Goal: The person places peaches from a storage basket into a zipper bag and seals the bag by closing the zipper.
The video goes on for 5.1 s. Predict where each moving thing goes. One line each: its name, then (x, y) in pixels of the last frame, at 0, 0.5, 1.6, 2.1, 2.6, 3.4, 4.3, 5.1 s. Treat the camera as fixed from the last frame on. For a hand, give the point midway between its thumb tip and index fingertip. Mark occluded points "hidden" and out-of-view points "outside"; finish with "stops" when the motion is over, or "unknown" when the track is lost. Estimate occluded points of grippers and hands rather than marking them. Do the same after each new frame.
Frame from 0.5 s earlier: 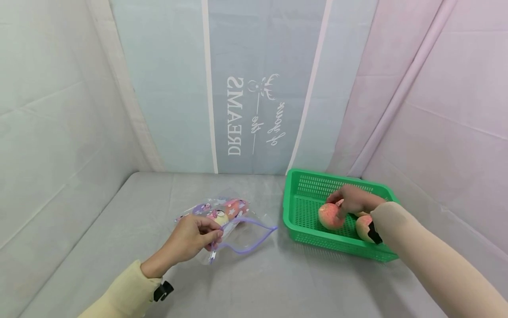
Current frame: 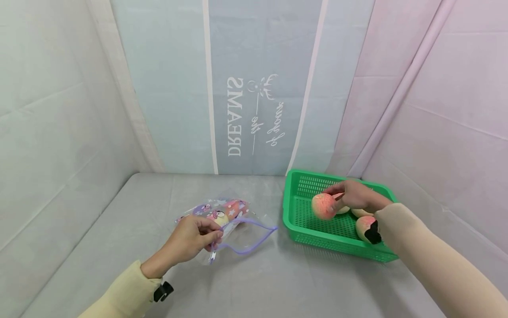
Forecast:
pink and yellow peach: (325, 206) (318, 193) (288, 212) (272, 227) (260, 238) (246, 236) (231, 234) (219, 226)
right hand: (330, 204) (327, 191) (298, 211) (280, 225) (269, 237) (253, 237) (234, 231) unknown

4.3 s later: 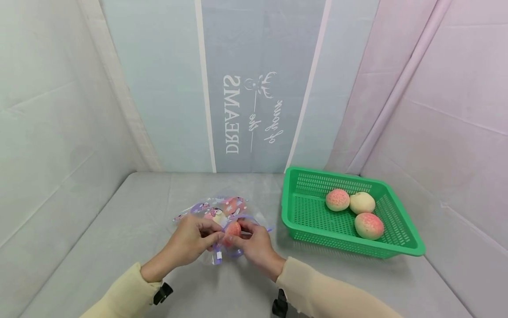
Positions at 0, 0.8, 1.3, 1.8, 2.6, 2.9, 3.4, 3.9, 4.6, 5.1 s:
pink and yellow peach: (230, 234) (218, 225) (211, 221) (210, 224) hidden hidden hidden hidden hidden hidden

